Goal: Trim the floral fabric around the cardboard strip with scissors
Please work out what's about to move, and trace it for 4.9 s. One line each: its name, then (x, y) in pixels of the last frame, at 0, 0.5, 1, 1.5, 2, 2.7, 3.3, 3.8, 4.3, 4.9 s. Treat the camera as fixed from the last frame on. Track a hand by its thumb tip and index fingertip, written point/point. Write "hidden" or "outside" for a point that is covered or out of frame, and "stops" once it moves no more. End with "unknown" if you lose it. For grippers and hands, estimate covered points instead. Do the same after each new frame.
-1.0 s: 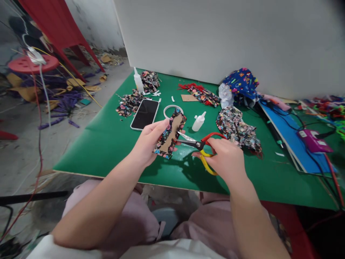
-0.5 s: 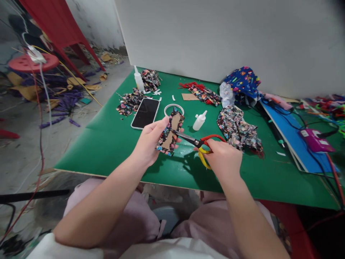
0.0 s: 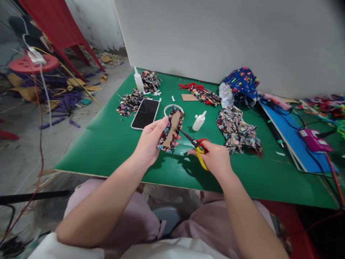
cardboard strip wrapped in floral fabric: (171, 130) (170, 134) (170, 134) (171, 133) (173, 134) (174, 132) (172, 127) (165, 125) (168, 127) (187, 142)
scissors with red and yellow handles: (197, 146) (197, 146) (198, 145) (195, 147) (196, 147) (196, 150) (210, 144) (196, 149) (204, 144) (221, 138)
left hand: (171, 118)/(178, 122) (171, 119)/(180, 125) (172, 119)/(179, 127) (173, 120)/(179, 125) (175, 125)/(181, 123) (182, 136)/(183, 129) (180, 132)/(180, 123) (179, 128)/(176, 120) (176, 125)/(175, 123) (193, 145)/(191, 140)
right hand: (192, 148)/(201, 151) (191, 154)/(201, 146) (196, 150)/(203, 145) (194, 150)/(204, 151) (194, 150)/(203, 152) (192, 152)/(201, 155) (201, 151)/(211, 151) (191, 160)/(202, 150) (196, 151)/(206, 150) (205, 142)/(205, 138)

